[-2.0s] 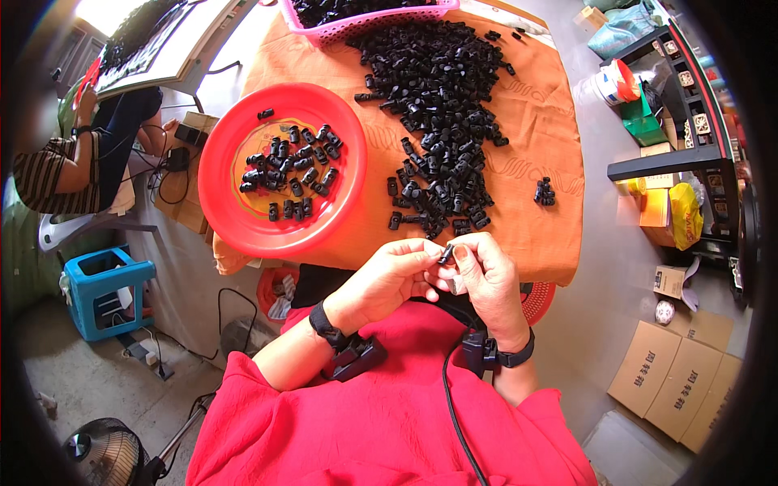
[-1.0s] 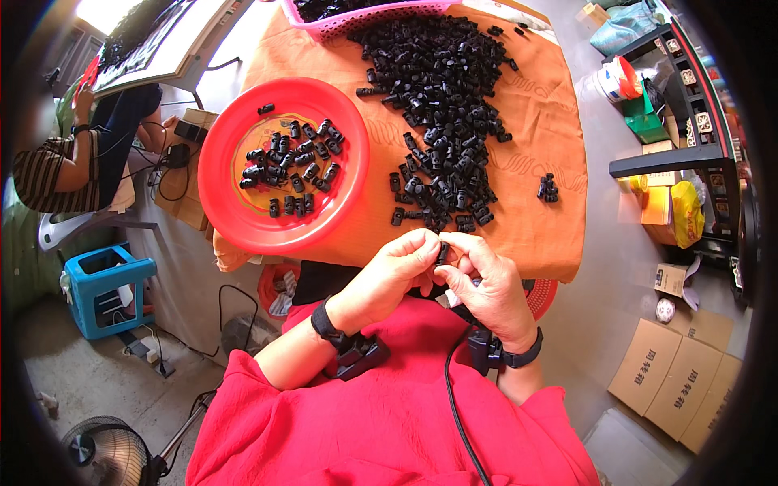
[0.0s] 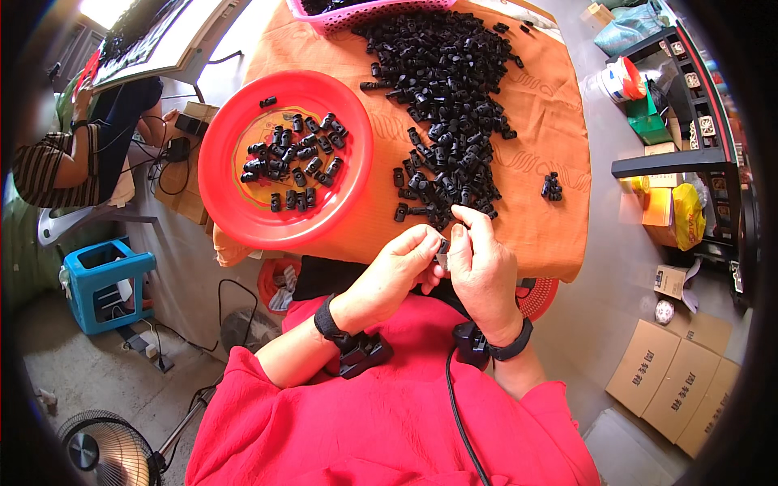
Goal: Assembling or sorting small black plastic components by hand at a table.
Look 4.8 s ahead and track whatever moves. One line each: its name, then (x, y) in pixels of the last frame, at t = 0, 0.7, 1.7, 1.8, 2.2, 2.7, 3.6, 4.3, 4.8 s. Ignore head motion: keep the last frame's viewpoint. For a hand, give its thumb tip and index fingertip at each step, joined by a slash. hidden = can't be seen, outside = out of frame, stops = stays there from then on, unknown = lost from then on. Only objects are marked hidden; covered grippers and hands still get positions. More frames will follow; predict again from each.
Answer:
small black plastic component: (401, 213) (401, 213) (401, 213) (401, 213) (401, 213) (401, 213) hidden (450, 277) (456, 294)
small metal trimming blade: (444, 261) (441, 259) (469, 243) (464, 251) (437, 260) (456, 249) (470, 272) (447, 318) (445, 332)
left hand: (434, 235)/(441, 250) (433, 236)/(440, 249) (430, 243)/(436, 258) (427, 237)/(435, 253) (426, 237)/(433, 251) (431, 241)/(440, 254) (405, 223)/(392, 207) (439, 258)/(449, 267) (447, 268)/(460, 282)
right hand: (457, 231)/(457, 213) (457, 232)/(457, 216) (477, 222)/(479, 204) (478, 226)/(478, 209) (454, 235)/(453, 220) (473, 227)/(473, 211) (487, 247)/(480, 238) (453, 289)/(463, 274) (453, 304)/(467, 298)

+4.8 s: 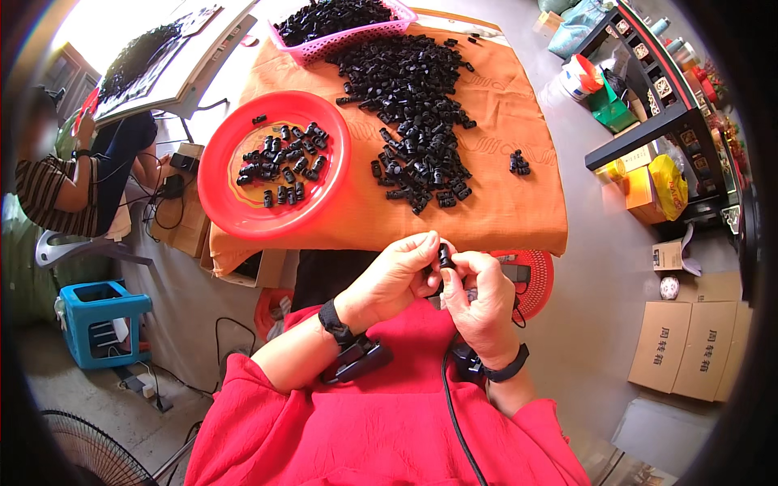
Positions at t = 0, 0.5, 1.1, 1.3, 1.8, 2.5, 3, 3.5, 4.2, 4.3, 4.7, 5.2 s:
small black plastic component: (444, 255) (444, 265) (418, 267) (415, 269) (415, 269) (415, 265) (412, 260) (393, 244) (398, 247) (399, 248) (402, 252) (402, 255)
small metal trimming blade: (441, 301) (441, 313) (419, 313) (417, 314) (419, 313) (418, 278) (412, 273) (394, 257) (398, 260) (400, 261) (404, 265) (405, 266)
left hand: (430, 234)/(446, 250) (434, 242)/(440, 260) (406, 251)/(422, 265) (406, 254)/(421, 265) (409, 255)/(423, 267) (405, 250)/(420, 265) (401, 250)/(411, 264) (383, 236)/(393, 247) (386, 239)/(397, 249) (386, 239)/(397, 249) (392, 244)/(401, 254) (392, 246)/(402, 257)
right hand: (444, 272)/(456, 260) (438, 284)/(451, 244) (422, 285)/(425, 246) (419, 286)/(423, 247) (420, 285)/(424, 247) (432, 248)/(433, 224) (427, 247)/(428, 225) (410, 230)/(408, 219) (413, 235)/(415, 225) (413, 236)/(415, 226) (418, 236)/(418, 226) (418, 243)/(420, 227)

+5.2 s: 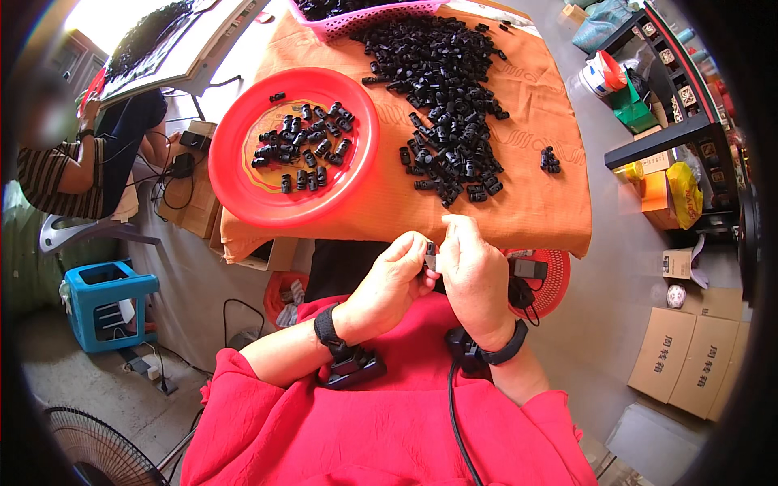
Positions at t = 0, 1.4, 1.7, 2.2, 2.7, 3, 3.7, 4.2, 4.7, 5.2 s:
small black plastic component: (430, 250) (444, 234) (441, 234) (440, 235) (442, 225) (442, 226) (444, 227) (444, 228) (441, 228) (438, 236)
small metal trimming blade: (432, 262) (448, 248) (466, 234) (458, 256) (460, 247) (450, 257) (450, 240) (450, 240) (449, 238) (456, 256)
left hand: (419, 240)/(430, 252) (432, 221)/(443, 237) (433, 218)/(444, 234) (436, 211)/(445, 227) (436, 211)/(444, 223) (438, 214)/(445, 231) stops
right hand: (447, 239)/(450, 221) (460, 219)/(460, 206) (476, 202)/(476, 194) (448, 223)/(452, 221) (462, 210)/(460, 210) (449, 221)/(450, 221) (462, 205)/(461, 206) (462, 205)/(463, 208) (466, 204)/(465, 204) (451, 219)/(454, 217)

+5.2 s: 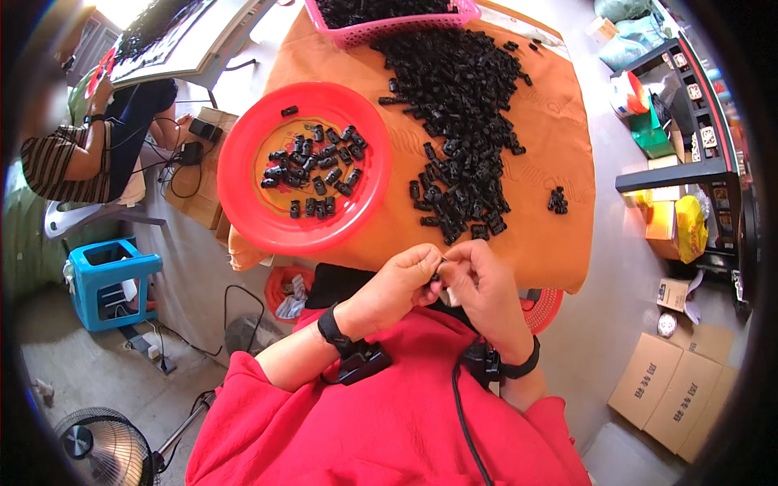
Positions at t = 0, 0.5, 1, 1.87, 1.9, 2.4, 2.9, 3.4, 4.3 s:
small metal trimming blade: (450, 296) (450, 302) (448, 298) (485, 272) (486, 272) (479, 277) (478, 281) (465, 280) (475, 276)
left hand: (434, 251)/(441, 266) (439, 254)/(442, 270) (434, 248)/(444, 264) (341, 182)/(337, 153) (350, 185)/(349, 157) (514, 428)/(579, 419) outside outside (425, 233)/(427, 219)
right hand: (451, 261)/(453, 258) (451, 264)/(451, 265) (448, 261)/(448, 265) (492, 240)/(488, 247) (492, 240)/(488, 248) (485, 245)/(483, 252) (486, 249)/(483, 255) (477, 249)/(475, 254) (484, 246)/(479, 253)

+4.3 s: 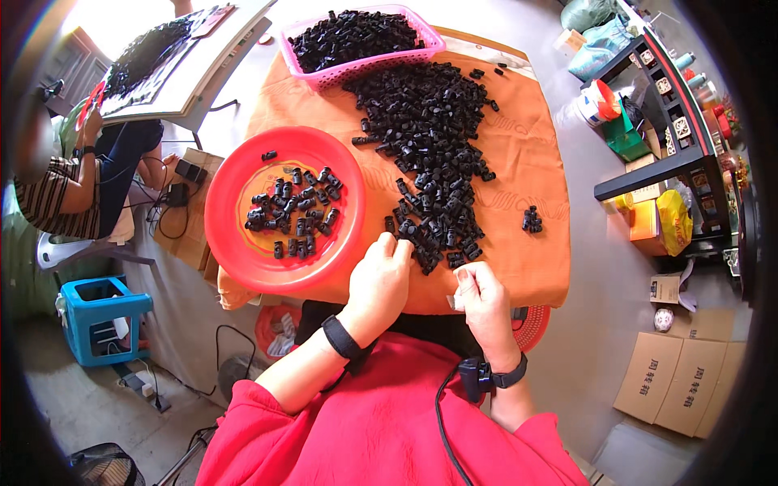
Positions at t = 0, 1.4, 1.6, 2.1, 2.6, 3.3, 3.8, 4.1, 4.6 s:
small metal trimming blade: (456, 301) (447, 326) (441, 330) (436, 335) (435, 337) (427, 305) stops
left hand: (404, 264)/(405, 251) (416, 283)/(430, 274) (418, 288)/(428, 278) (414, 279)/(428, 287) (415, 283)/(433, 290) (415, 282)/(429, 291) (414, 283)/(426, 294) stops
right hand: (461, 272)/(457, 279) (447, 290)/(442, 281) (436, 299)/(434, 278) (427, 312)/(429, 276) (424, 311)/(428, 278) (439, 280)/(438, 258) (440, 278)/(439, 258) (437, 279)/(437, 258) (435, 285)/(436, 261)

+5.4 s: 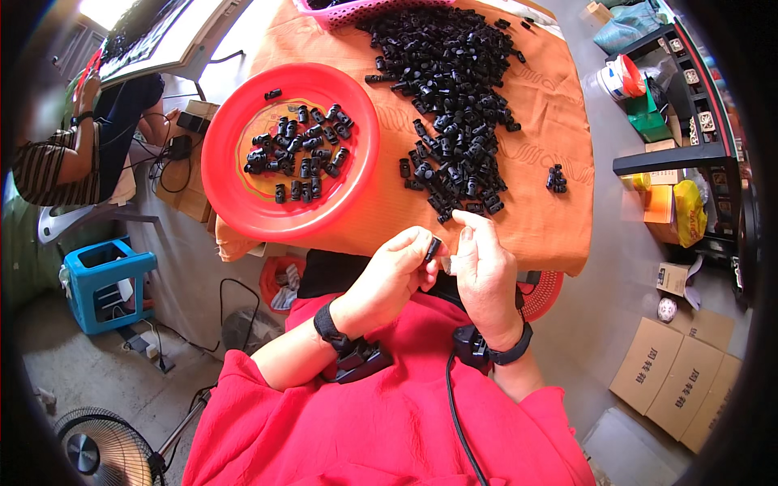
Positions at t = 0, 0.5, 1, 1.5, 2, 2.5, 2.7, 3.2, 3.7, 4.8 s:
right hand: (462, 236)/(462, 215) (457, 237)/(457, 215) (454, 238)/(455, 216) (473, 232)/(476, 207) (459, 237)/(457, 220) (453, 238)/(453, 221) (454, 237)/(452, 221) (453, 237)/(451, 223) (452, 239)/(451, 224) (456, 238)/(457, 240)

